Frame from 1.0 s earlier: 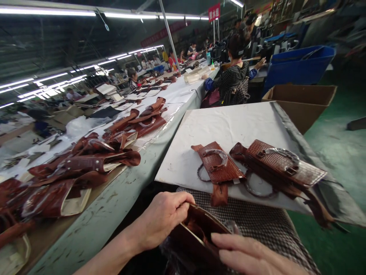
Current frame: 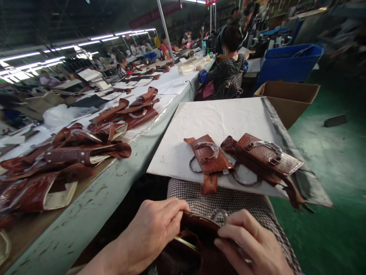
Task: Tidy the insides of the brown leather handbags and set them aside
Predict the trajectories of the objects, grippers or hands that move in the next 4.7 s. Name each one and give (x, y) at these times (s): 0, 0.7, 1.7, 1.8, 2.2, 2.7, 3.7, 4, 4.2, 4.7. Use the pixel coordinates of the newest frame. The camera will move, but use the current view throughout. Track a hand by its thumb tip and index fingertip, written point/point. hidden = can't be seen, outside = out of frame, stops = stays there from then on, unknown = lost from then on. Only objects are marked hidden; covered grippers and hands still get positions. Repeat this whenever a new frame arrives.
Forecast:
brown leather handbag: (194, 244) (186, 240) (192, 243) (193, 244) (197, 244) (199, 250) (186, 267) (185, 260) (193, 257) (181, 259)
left hand: (180, 215)/(189, 219) (182, 208)/(191, 213) (195, 219)/(195, 223) (196, 214)/(195, 221) (191, 212)/(189, 219) (191, 220)/(190, 227) (185, 232)/(187, 236) (182, 226)/(182, 232) (182, 224)/(180, 231) (178, 231)/(183, 218)
right hand: (222, 234)/(218, 234) (206, 218)/(205, 221) (206, 216)/(213, 218) (207, 217)/(209, 209) (213, 231)/(201, 222) (211, 240)/(196, 225) (194, 235)/(189, 246) (200, 231)/(190, 233) (220, 236)/(205, 226) (192, 233)/(179, 217)

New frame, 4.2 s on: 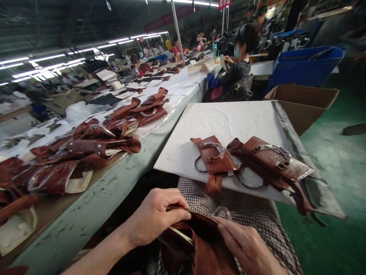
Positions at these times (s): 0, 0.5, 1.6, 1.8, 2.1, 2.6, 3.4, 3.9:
brown leather handbag: (196, 244) (186, 243) (189, 236) (197, 228) (182, 248) (187, 238) (199, 232) (206, 230)
left hand: (187, 214)/(185, 220) (184, 218)/(188, 208) (179, 192)/(178, 179) (193, 197)/(187, 179) (187, 210)/(198, 226) (175, 238)/(172, 243) (193, 219)/(194, 224) (188, 221)/(191, 226)
right hand: (222, 229)/(208, 220) (196, 222)/(185, 207) (189, 189)/(180, 182) (199, 176)/(194, 178) (200, 192)/(194, 188) (199, 192)/(193, 187) (223, 221)/(214, 211) (222, 205)/(220, 202)

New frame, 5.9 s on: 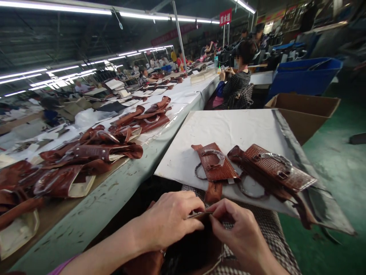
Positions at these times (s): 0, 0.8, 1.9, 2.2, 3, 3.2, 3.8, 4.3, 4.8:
brown leather handbag: (186, 248) (198, 240) (194, 248) (195, 247) (191, 253) (192, 252) (194, 250) (194, 241) (201, 241)
left hand: (198, 221)/(200, 222) (199, 220)/(201, 219) (197, 225)/(198, 224) (199, 225)/(199, 224) (194, 234)/(199, 228) (198, 231)/(197, 227) (195, 224)/(194, 229) (205, 216)/(201, 221) (208, 216)/(219, 225)
right hand: (214, 217)/(217, 225) (219, 224)/(219, 207) (209, 224)/(207, 227) (209, 220)/(209, 224) (207, 231)/(203, 236) (207, 223)/(207, 226) (208, 220)/(211, 226) (212, 226)/(217, 212) (218, 229)/(214, 223)

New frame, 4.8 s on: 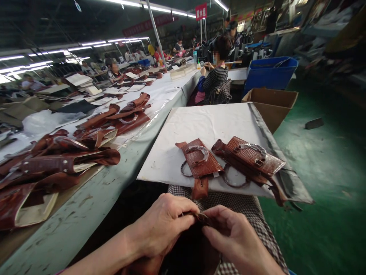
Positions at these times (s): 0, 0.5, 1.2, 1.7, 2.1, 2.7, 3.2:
brown leather handbag: (186, 248) (176, 251) (173, 256) (172, 258) (171, 258) (176, 257) (185, 248)
left hand: (192, 219)/(204, 226) (190, 226)/(198, 225) (195, 234)/(202, 230) (194, 234)/(200, 230) (198, 234)/(202, 233) (194, 221)/(197, 228) (199, 216)/(199, 222)
right hand: (204, 230)/(199, 224) (203, 233)/(197, 226) (201, 231)/(204, 239) (202, 229)/(206, 238) (201, 236)/(202, 233) (201, 235)/(195, 228) (209, 229)/(203, 229)

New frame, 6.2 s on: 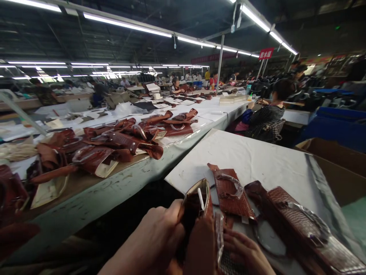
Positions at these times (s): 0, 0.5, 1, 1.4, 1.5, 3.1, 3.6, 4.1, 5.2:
brown leather handbag: (199, 233) (203, 235) (187, 232) (187, 246) (183, 248) (182, 243) (201, 256) (198, 253) (196, 267)
left hand: (185, 223)/(190, 225) (201, 230)/(199, 229) (173, 250)/(180, 238) (187, 240)/(183, 257) (183, 242)/(179, 259) unknown
right hand: (233, 230)/(228, 228) (215, 272)/(204, 252) (191, 254)/(186, 232) (174, 263)/(185, 263) (176, 265)/(184, 262) (182, 261)/(188, 270) (214, 242)/(209, 234) (208, 228)/(212, 231) (204, 211)/(209, 220)

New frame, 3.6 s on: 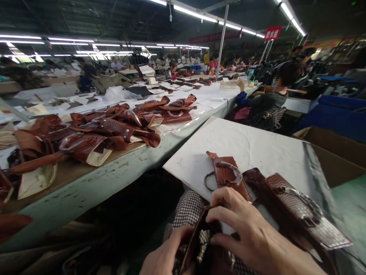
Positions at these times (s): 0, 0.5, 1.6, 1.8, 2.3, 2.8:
brown leather handbag: (203, 246) (200, 243) (198, 257) (196, 248) (199, 241) (201, 233)
right hand: (217, 232)/(212, 224) (210, 218)/(215, 221) (205, 200)/(211, 209) (203, 201)/(208, 209) (202, 203)/(206, 212) (204, 207)/(206, 213)

